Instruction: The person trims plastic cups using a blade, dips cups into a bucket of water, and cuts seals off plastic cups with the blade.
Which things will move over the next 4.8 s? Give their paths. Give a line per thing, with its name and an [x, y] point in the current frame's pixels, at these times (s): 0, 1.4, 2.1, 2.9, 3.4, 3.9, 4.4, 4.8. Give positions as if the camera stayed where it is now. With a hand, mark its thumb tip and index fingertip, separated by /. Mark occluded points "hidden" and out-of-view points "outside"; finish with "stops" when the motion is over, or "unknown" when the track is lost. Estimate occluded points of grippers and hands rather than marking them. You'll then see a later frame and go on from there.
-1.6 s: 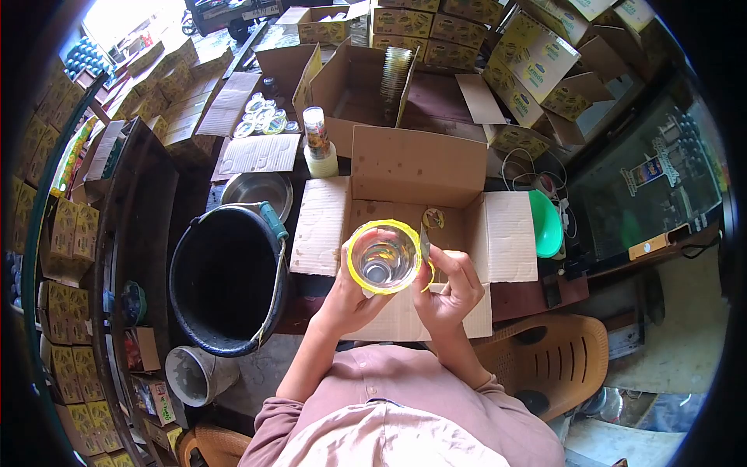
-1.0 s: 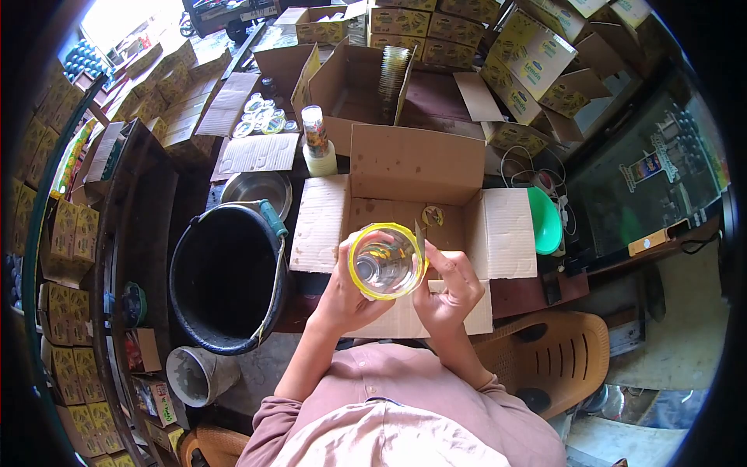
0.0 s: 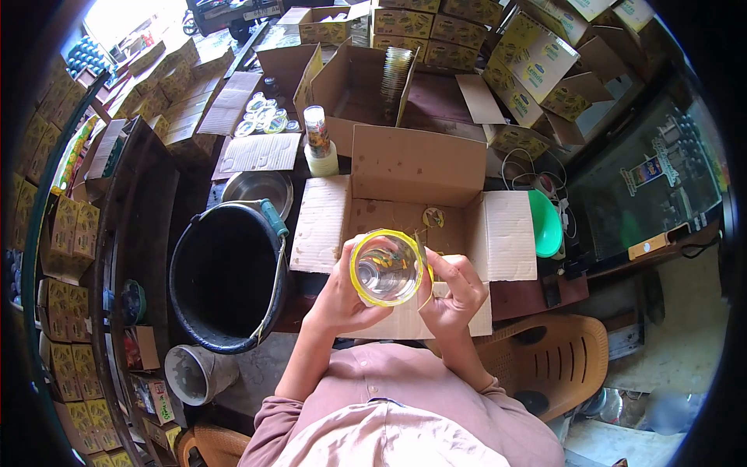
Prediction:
clear plastic cup with yellow rim: [386, 269] [374, 259] [375, 255] [372, 255] [380, 262] [385, 269] [379, 252] [375, 252]
thin yellow seal strip: [431, 281] [425, 284] [413, 252] [411, 233] [410, 230] [417, 232] [428, 242] [435, 255]
left hand: [394, 297]/[380, 241] [393, 286]/[354, 231] [397, 277]/[356, 233] [391, 279]/[355, 229] [397, 285]/[365, 236] [397, 293]/[372, 240] [392, 283]/[366, 233] [393, 277]/[358, 233]

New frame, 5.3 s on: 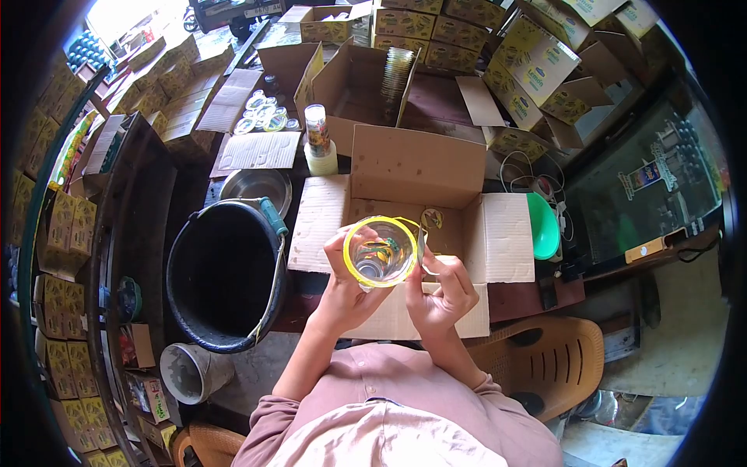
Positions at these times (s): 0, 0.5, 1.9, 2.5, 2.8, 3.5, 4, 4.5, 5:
clear plastic cup with yellow rim: [379, 253] [381, 244] [374, 251] [372, 253] [377, 261] [377, 263] [379, 267] stops
gray metal blade: [421, 248] [425, 226] [417, 239] [415, 251] [420, 251] [423, 259] [422, 251] [418, 254] [425, 252]
thin yellow seal strip: [420, 231] [431, 243] [431, 239] [431, 248] [434, 248] [437, 251] [436, 251] [434, 252] [441, 247]
left hand: [394, 278]/[363, 239] [394, 272]/[369, 225] [390, 276]/[378, 231] [393, 283]/[372, 231] [397, 291]/[376, 238] [398, 293]/[375, 239] [398, 302]/[380, 243] [398, 297]/[383, 247] [402, 298]/[386, 245]
right hand: [414, 263]/[422, 246] [421, 245]/[427, 227] [412, 259]/[419, 243] [410, 271]/[418, 252] [413, 271]/[422, 253] [415, 278]/[424, 266] [416, 274]/[424, 253] [417, 272]/[421, 252] [420, 273]/[428, 256]

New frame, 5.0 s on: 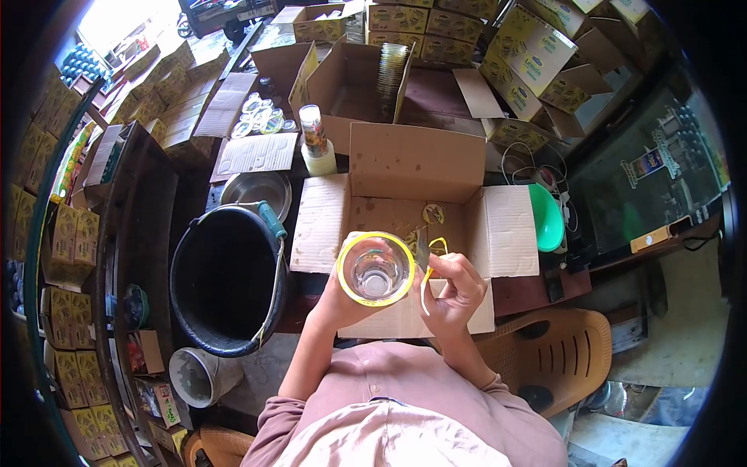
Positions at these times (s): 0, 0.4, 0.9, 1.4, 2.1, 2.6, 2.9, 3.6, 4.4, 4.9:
clear plastic cup with yellow rim: [376, 270] [377, 271] [376, 259] [374, 257] [381, 274] [382, 276] [384, 283] [381, 275] stops
gray metal blade: [423, 251] [419, 260] [419, 253] [423, 259] [424, 263] [425, 263] [423, 263] [429, 272] [420, 267] [429, 253]
left hand: [402, 297]/[383, 246] [401, 301]/[384, 247] [402, 293]/[370, 237] [403, 285]/[369, 231] [391, 298]/[364, 247] [395, 304]/[373, 252] [396, 306]/[375, 251] stops
right hand: [418, 272]/[425, 256] [416, 277]/[420, 261] [416, 275]/[421, 256] [416, 278]/[425, 265] [418, 281]/[423, 264] [422, 280]/[426, 265] [422, 282]/[424, 267] [426, 287]/[431, 273] [423, 283]/[422, 270] [421, 273]/[430, 259]

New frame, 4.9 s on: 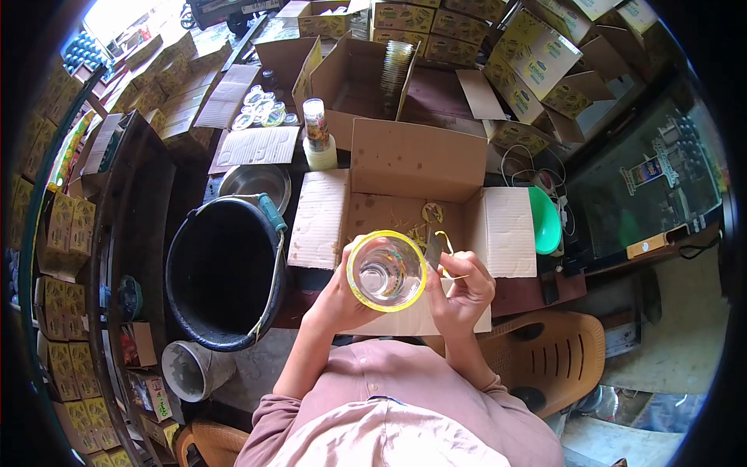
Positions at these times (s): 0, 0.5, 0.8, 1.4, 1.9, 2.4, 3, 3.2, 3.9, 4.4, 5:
clear plastic cup with yellow rim: [385, 272] [383, 268] [386, 272] [380, 277] [386, 277] [381, 264] [381, 261] [375, 257] [370, 244] stops
gray metal blade: [433, 250] [430, 257] [431, 249] [423, 252] [425, 251] [426, 253] [431, 248] [433, 250] [437, 225] [417, 234] [410, 239]
thin yellow seal strip: [446, 239] [444, 241] [445, 237] [440, 229] [431, 231] [439, 240] [442, 238] [441, 243] [430, 224] [430, 230] [426, 232]
left hand: [398, 301]/[380, 241] [396, 302]/[377, 241] [396, 303]/[381, 243] [399, 319]/[384, 246] [405, 324]/[394, 249] [399, 317]/[380, 235] [398, 298]/[385, 233] [405, 306]/[381, 229] [393, 263]/[364, 221] [386, 263]/[363, 224] [388, 272]/[358, 240]
right hand: [425, 270]/[435, 256] [423, 276]/[431, 261] [424, 272]/[431, 255] [418, 270]/[425, 253] [418, 266]/[429, 250] [419, 274]/[428, 262] [422, 268]/[432, 256] [424, 270]/[433, 260] [429, 243]/[436, 234] [413, 254]/[419, 240] [406, 257]/[413, 241]

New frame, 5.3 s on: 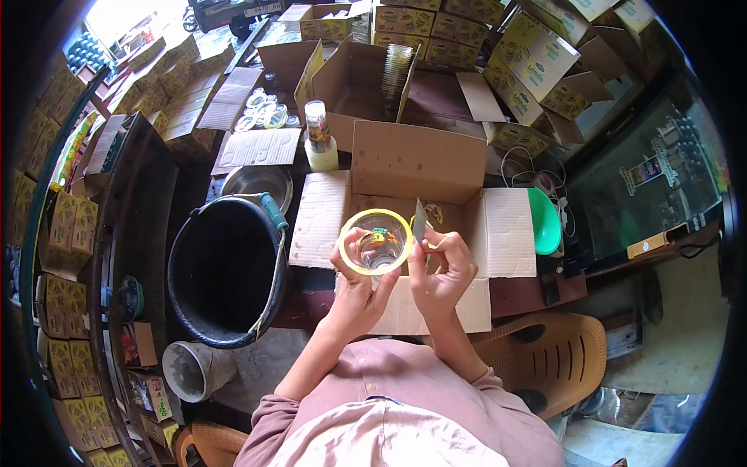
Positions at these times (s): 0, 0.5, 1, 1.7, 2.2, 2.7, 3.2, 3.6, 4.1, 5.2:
clear plastic cup with yellow rim: [376, 244] [372, 242] [374, 235] [371, 239] [368, 230] [373, 226] [377, 224] [381, 228] stops
gray metal blade: [419, 223] [422, 223] [414, 229] [449, 209] [422, 231] [425, 221] [419, 225] [424, 231] [433, 231] [418, 231]
thin yellow seal strip: [430, 230] [440, 242] [427, 249] [426, 207] hidden hidden hidden hidden hidden hidden
left hand: [393, 271]/[358, 239] [395, 267]/[360, 231] [380, 256]/[369, 216] [375, 240]/[358, 219] [405, 250]/[357, 219] [392, 240]/[360, 216] [387, 245]/[363, 209] [392, 251]/[362, 211] [385, 255]/[355, 209] [391, 257]/[353, 220]
right hand: [414, 244]/[421, 231] [416, 243]/[422, 229] [411, 247]/[418, 237] [439, 226]/[446, 220] [430, 241]/[447, 199] [431, 237]/[439, 205] [412, 239]/[429, 220] [423, 237]/[434, 216] [433, 239]/[440, 218] [413, 243]/[422, 243]

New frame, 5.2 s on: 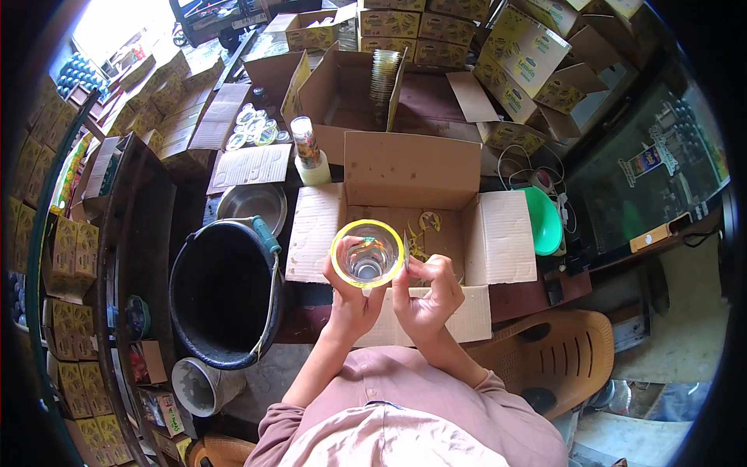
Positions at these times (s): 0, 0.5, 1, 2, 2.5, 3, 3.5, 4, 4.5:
gray metal blade: [406, 253] [417, 247] [411, 249] [412, 243] [414, 250] [412, 253] [412, 241] [416, 240] [411, 245]
left hand: [383, 278]/[340, 245] [382, 279]/[339, 245] [385, 282]/[344, 248] [385, 282]/[347, 248] [385, 279]/[344, 241] [390, 282]/[346, 245] [388, 282]/[349, 246] stops
right hand: [402, 265]/[410, 266] [409, 263]/[421, 263] [402, 267]/[414, 268] [405, 261]/[415, 259] [407, 266]/[418, 269] [400, 272]/[413, 272] [405, 258]/[417, 257] [409, 258]/[421, 254] [404, 268]/[414, 266]

